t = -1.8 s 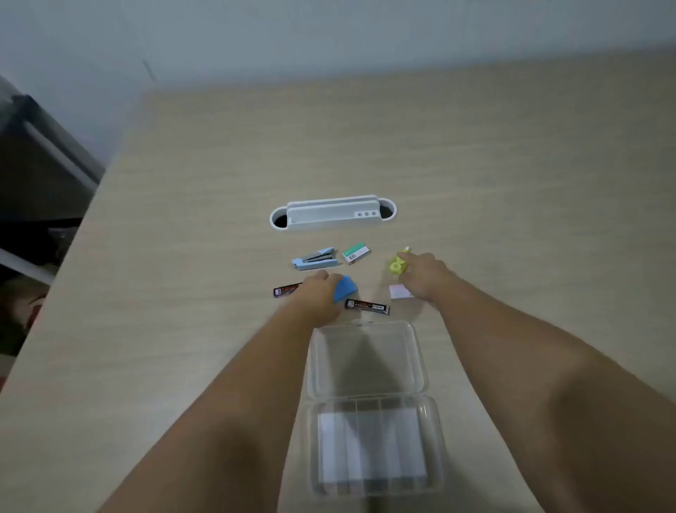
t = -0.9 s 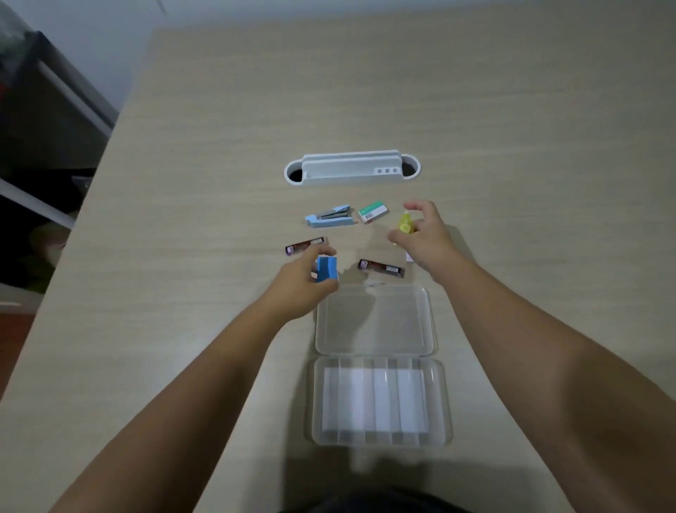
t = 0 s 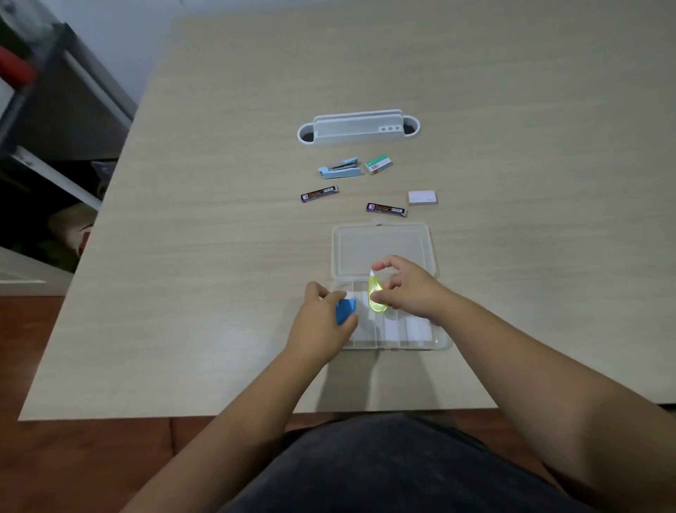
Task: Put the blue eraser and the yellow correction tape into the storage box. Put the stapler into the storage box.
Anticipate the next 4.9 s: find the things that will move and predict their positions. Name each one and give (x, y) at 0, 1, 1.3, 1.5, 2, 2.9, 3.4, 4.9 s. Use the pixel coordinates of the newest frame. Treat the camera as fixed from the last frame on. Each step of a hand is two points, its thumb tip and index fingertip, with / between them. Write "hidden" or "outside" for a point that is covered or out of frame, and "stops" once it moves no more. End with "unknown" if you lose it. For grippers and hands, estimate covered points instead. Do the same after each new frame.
yellow correction tape: (376, 294) (366, 321) stops
light blue stapler: (340, 168) (340, 168) (340, 168) (340, 168) (345, 168) (349, 191) (387, 305) (386, 318)
left hand: (354, 311)/(343, 289) (339, 298)/(340, 281) (340, 259)/(344, 245) (339, 226)/(343, 215) (336, 182)/(336, 161) (352, 195)/(345, 169) (395, 316)/(383, 283) (386, 316)/(382, 309)
right hand: (372, 298)/(373, 274) (368, 301)/(369, 304) (400, 238)/(394, 238) (404, 220)/(397, 220) (395, 197)/(391, 192) (405, 212)/(400, 210) (410, 269)/(407, 267) (413, 280)/(408, 273)

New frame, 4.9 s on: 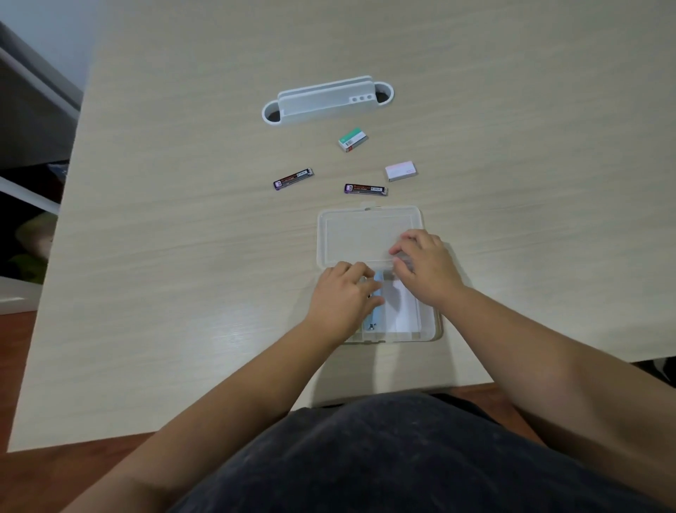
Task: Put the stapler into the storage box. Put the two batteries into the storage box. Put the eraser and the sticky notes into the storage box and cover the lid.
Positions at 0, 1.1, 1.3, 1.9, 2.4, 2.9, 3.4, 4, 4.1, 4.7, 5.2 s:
slim black battery-like case: (293, 179) (293, 179) (293, 179) (300, 182) (353, 239) (393, 286) hidden hidden hidden hidden hidden
slim black battery-like case: (365, 189) (365, 189) (365, 189) (358, 187) (400, 219) (411, 252) (399, 289) stops
green and white eraser: (353, 139) (353, 139) (353, 139) (353, 139) (353, 139) (353, 139) (353, 139) (353, 139) (355, 137) (360, 151) (381, 198)
pale pink sticky note pad: (400, 170) (400, 170) (400, 170) (400, 170) (400, 170) (400, 170) (400, 170) (399, 169) (397, 170) (411, 172) (425, 271)
left hand: (375, 301)/(370, 294) (343, 228)/(346, 227) (310, 197)/(311, 193) (296, 192)/(296, 186) (347, 241)/(351, 230) (388, 279)/(391, 268) (353, 252)/(358, 238) (345, 163)/(350, 154) (346, 161)/(352, 146) (363, 158)/(366, 130) (387, 207)/(391, 183)
right hand: (398, 261)/(393, 255) (395, 230)/(386, 226) (382, 187)/(376, 184) (375, 183)/(368, 182) (398, 223)/(397, 200) (415, 234)/(418, 234) (388, 265)/(395, 265) (407, 185)/(400, 162) (407, 185)/(397, 165) (406, 184)/(399, 161) (414, 285)/(419, 267)

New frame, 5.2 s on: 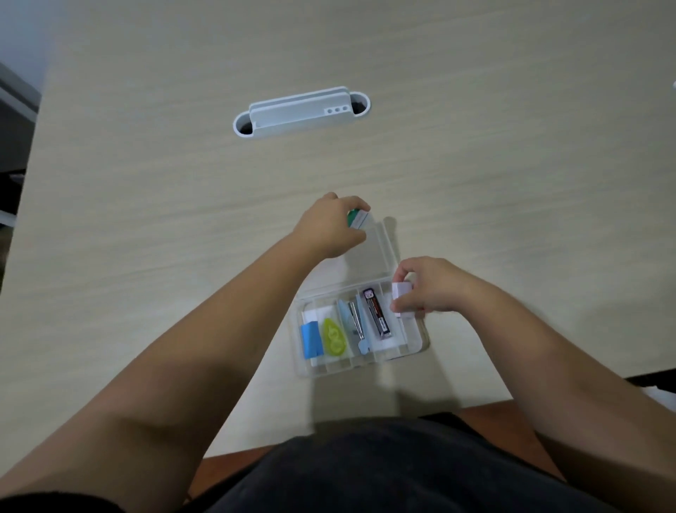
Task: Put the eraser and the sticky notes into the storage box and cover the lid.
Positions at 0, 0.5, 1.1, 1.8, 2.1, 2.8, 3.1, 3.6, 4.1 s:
blue eraser: (312, 340) (312, 340) (312, 340) (312, 340) (312, 340) (304, 317) (300, 307) (295, 292) (279, 206)
yellow correction tape: (333, 336) (333, 336) (333, 336) (333, 336) (333, 336) (333, 336) (333, 336) (327, 295) (300, 208)
light blue stapler: (355, 324) (355, 324) (355, 324) (355, 324) (355, 324) (355, 324) (355, 324) (344, 286) (320, 202)
slim black battery-like case: (376, 313) (376, 313) (376, 313) (376, 313) (376, 313) (376, 313) (376, 313) (366, 277) (339, 195)
green and white eraser: (357, 218) (390, 279) (399, 303) (398, 303) (398, 303) (398, 303) (398, 303) (384, 265) (356, 184)
pale pink sticky note pad: (402, 297) (404, 335) (404, 335) (404, 335) (404, 335) (404, 335) (404, 335) (389, 293) (356, 207)
clear plastic storage box with lid: (353, 296) (353, 296) (353, 296) (353, 298) (356, 302) (359, 319) (358, 319) (345, 287) (320, 203)
left hand: (363, 228)/(367, 202) (373, 281)/(406, 249) (381, 289)/(406, 265) (291, 263)/(287, 263) (243, 244)/(279, 246) (344, 356)/(341, 304) (345, 353)/(344, 304) (330, 318)/(336, 290) (294, 236)/(301, 231)
right hand: (392, 310)/(397, 290) (423, 305)/(406, 305) (409, 311)/(417, 314) (404, 266)/(396, 267) (417, 232)/(397, 247) (397, 356)/(386, 280) (396, 356)/(385, 280) (384, 320)/(385, 297) (372, 233)/(357, 223)

